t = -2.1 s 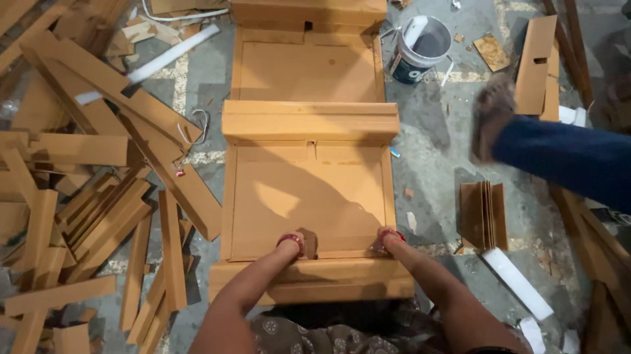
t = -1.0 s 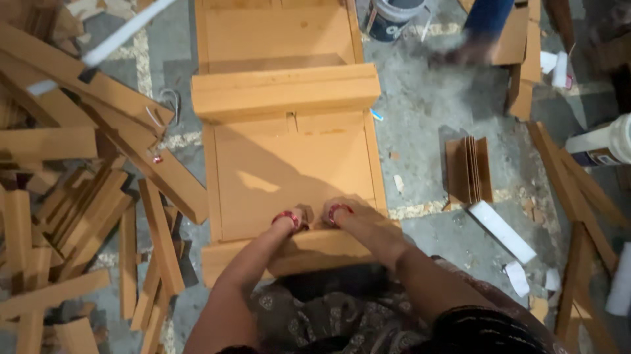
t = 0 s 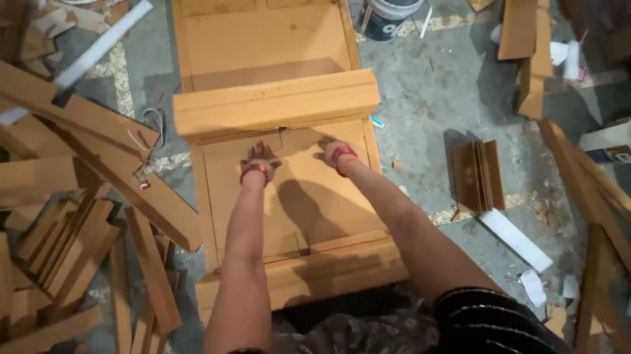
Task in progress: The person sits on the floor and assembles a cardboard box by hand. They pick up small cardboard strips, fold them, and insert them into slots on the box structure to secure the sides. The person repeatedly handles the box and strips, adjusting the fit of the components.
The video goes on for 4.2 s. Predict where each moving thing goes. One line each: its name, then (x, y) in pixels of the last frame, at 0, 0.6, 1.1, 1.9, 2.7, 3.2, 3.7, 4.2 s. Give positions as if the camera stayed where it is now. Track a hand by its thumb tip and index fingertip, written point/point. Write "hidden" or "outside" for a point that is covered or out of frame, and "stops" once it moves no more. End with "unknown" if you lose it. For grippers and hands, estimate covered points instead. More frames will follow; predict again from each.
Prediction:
brown cardboard box tray with flat panel: (290, 189) (291, 204) (282, 226) stops
left hand: (275, 162)/(267, 147) (237, 175)/(227, 158) (243, 259)/(232, 242) (330, 242)/(337, 200) (378, 292)/(383, 236) (383, 268)/(367, 218) (354, 229)/(338, 193) (394, 281)/(381, 233)
right hand: (312, 155)/(316, 139) (329, 141)/(336, 135) (337, 226)/(336, 222) outside/(340, 344) outside/(356, 305) (387, 289)/(362, 281) outside/(350, 311) (389, 330)/(393, 273)

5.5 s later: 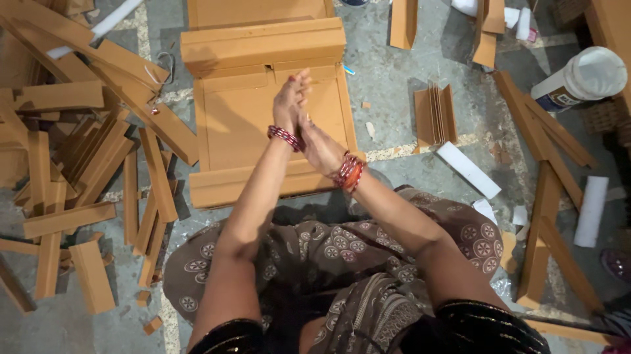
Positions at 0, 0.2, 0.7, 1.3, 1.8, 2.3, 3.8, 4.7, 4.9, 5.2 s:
left hand: (291, 74)/(303, 70) (325, 96)/(317, 79) (328, 96)/(332, 103) (301, 84)/(321, 88) (337, 97)/(331, 84) (314, 79)/(333, 82) (331, 90)/(337, 76) (356, 119)/(356, 111) (375, 123)/(373, 109) (340, 97)/(338, 81)
right hand: (307, 120)/(290, 109) (328, 98)/(321, 84) (327, 97)/(340, 75) (311, 106)/(330, 70) (334, 84)/(362, 51) (330, 96)/(358, 50) (337, 84)/(333, 71) (353, 78)/(345, 72) (375, 67)/(364, 60) (336, 97)/(333, 73)

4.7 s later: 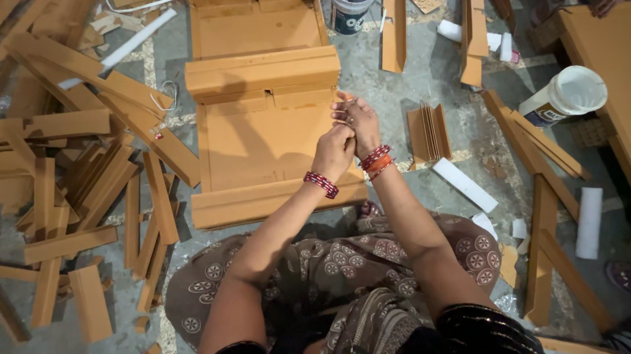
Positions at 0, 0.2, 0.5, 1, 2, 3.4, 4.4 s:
left hand: (353, 140)/(353, 133) (371, 143)/(369, 130) (338, 120)/(335, 105) (350, 134)/(350, 114) (374, 144)/(360, 123) (306, 104)/(281, 86) (289, 94)/(297, 113)
right hand: (349, 102)/(342, 96) (370, 91)/(360, 86) (334, 120)/(331, 98) (353, 110)/(352, 96) (360, 96)/(358, 86) (299, 164)/(296, 130) (287, 168)/(281, 141)

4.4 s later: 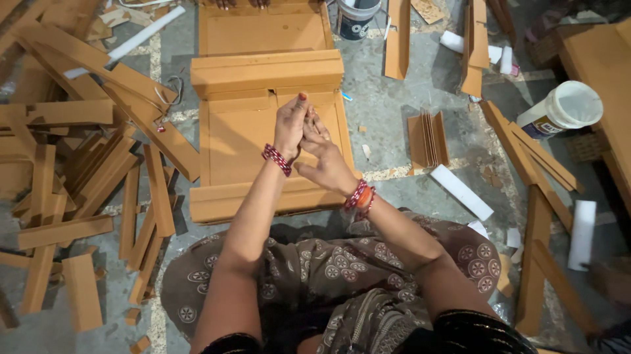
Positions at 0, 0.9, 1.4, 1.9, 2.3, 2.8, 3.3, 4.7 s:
left hand: (302, 94)/(309, 113) (325, 95)/(334, 91) (318, 97)/(316, 89) (328, 111)/(330, 99) (335, 122)/(337, 104) (329, 120)/(333, 91) stops
right hand: (297, 167)/(292, 140) (375, 96)/(353, 123) (374, 94)/(330, 95) (365, 102)/(329, 103) (353, 108)/(328, 109) (324, 128)/(319, 112) (325, 128)/(327, 117) (328, 125)/(327, 113)

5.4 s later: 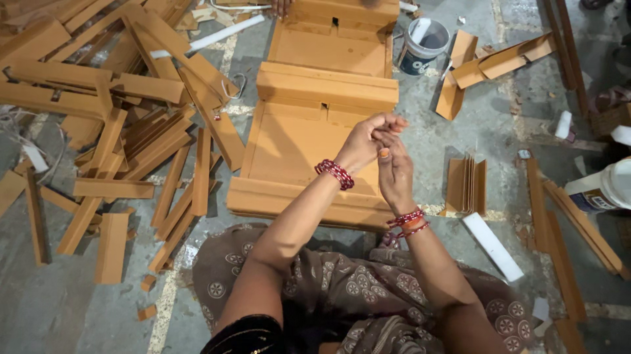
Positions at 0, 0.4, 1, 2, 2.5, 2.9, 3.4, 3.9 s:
left hand: (392, 144)/(402, 126) (393, 139)/(408, 112) (422, 153)/(428, 121) (435, 165)/(435, 134) (384, 109)/(384, 83) (423, 148)/(436, 127) (432, 160)/(421, 131) (384, 135)/(390, 117)
right hand: (383, 149)/(376, 137) (397, 145)/(386, 127) (419, 139)/(419, 113) (435, 148)/(427, 127) (365, 167)/(368, 148) (423, 143)/(411, 120) (405, 153)/(405, 127) (390, 158)/(386, 141)

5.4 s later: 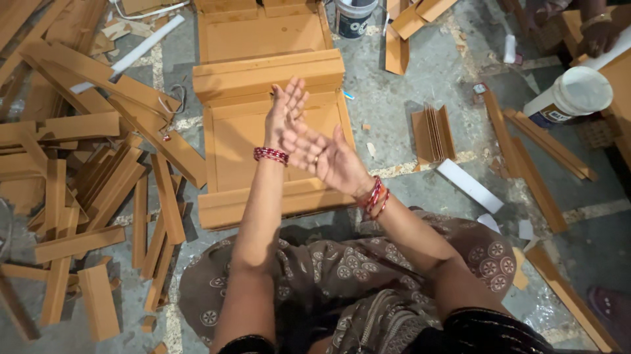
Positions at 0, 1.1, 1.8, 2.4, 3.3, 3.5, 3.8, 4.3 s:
left hand: (273, 87)/(295, 78) (245, 92)/(300, 79) (276, 99)/(329, 117) (340, 129)/(344, 122) (364, 125)/(364, 123) (370, 125)/(367, 126) (334, 102)/(338, 112) (331, 111)/(336, 103)
right hand: (338, 124)/(296, 127) (318, 143)/(311, 127) (342, 121)/(332, 119) (341, 127)/(338, 119) (349, 128)/(343, 123) (344, 126)/(341, 123) (344, 120)/(340, 109) (326, 132)/(324, 121)

